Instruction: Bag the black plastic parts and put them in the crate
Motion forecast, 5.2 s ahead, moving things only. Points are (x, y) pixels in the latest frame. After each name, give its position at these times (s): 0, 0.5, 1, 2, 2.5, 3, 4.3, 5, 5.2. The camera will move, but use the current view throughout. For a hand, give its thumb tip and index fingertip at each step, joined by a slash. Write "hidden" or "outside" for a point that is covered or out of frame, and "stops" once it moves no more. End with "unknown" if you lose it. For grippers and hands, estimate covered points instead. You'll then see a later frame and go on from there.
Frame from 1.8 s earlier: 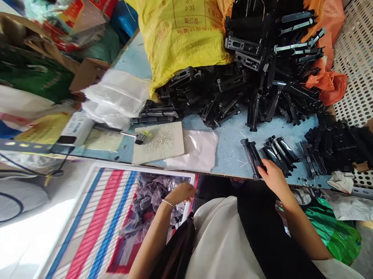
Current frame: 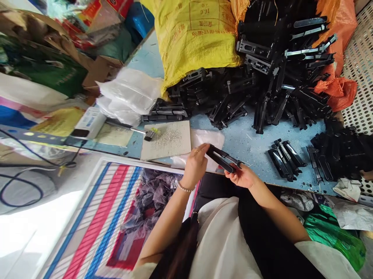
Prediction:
black plastic parts bundle: (223, 159) (206, 183) hidden hidden hidden hidden hidden hidden hidden
black plastic parts bundle: (282, 163) (282, 163) (256, 160) (223, 163) (201, 199) hidden hidden hidden hidden
black plastic parts bundle: (293, 156) (293, 156) (293, 156) (293, 156) (293, 156) (279, 152) (235, 156) (220, 158) (223, 160)
clear plastic bag: (207, 147) (209, 183) hidden hidden hidden hidden hidden hidden hidden
clear plastic bag: hidden (205, 150) (205, 150) (206, 146) (206, 194) hidden hidden hidden hidden
clear plastic bag: hidden hidden hidden hidden (204, 149) (204, 149) (207, 148) (208, 145) (218, 144)
left hand: (203, 158)/(212, 148) (208, 204)/(216, 192) (202, 180)/(197, 190) (206, 161)/(213, 149) (199, 198)/(208, 187) (206, 179)/(203, 189) (209, 149)/(206, 152) (202, 156)/(207, 142) (214, 170)/(226, 156)
right hand: (228, 165)/(224, 167) (254, 173)/(249, 166) (265, 166)/(255, 164) (227, 168)/(224, 170) (266, 167)/(260, 162) (283, 162)/(282, 159) (239, 170)/(237, 170) (225, 167)/(218, 169) (229, 169)/(227, 167)

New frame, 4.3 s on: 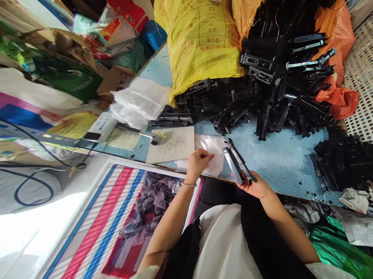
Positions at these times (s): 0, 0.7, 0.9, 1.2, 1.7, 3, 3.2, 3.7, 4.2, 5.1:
black plastic parts bundle: (238, 162) (223, 164) (226, 166) (242, 164) (253, 158) hidden hidden hidden hidden hidden
clear plastic bag: (210, 153) (211, 151) (221, 150) (265, 157) (265, 157) (215, 150) (211, 151) stops
clear plastic bag: hidden hidden (201, 156) (213, 151) (254, 152) hidden hidden hidden hidden hidden
left hand: (212, 154)/(209, 157) (205, 161)/(211, 148) (217, 175)/(229, 161) (221, 167)/(229, 154) (251, 181)/(255, 164) (154, 154)/(154, 154) (156, 153)/(154, 156) (149, 143)/(153, 147) unknown
right hand: (241, 176)/(239, 177) (227, 173)/(220, 175) (232, 175)/(229, 173) (245, 171)/(237, 170) (249, 172)/(247, 172) (200, 157)/(197, 154) (200, 157)/(197, 153) (190, 164)/(190, 159) (191, 158)/(192, 153) (244, 133)/(246, 124)

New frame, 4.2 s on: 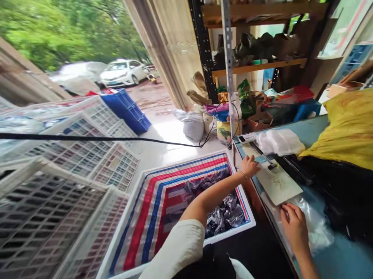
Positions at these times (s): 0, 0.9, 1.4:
right hand: (282, 211)/(283, 206) outside outside

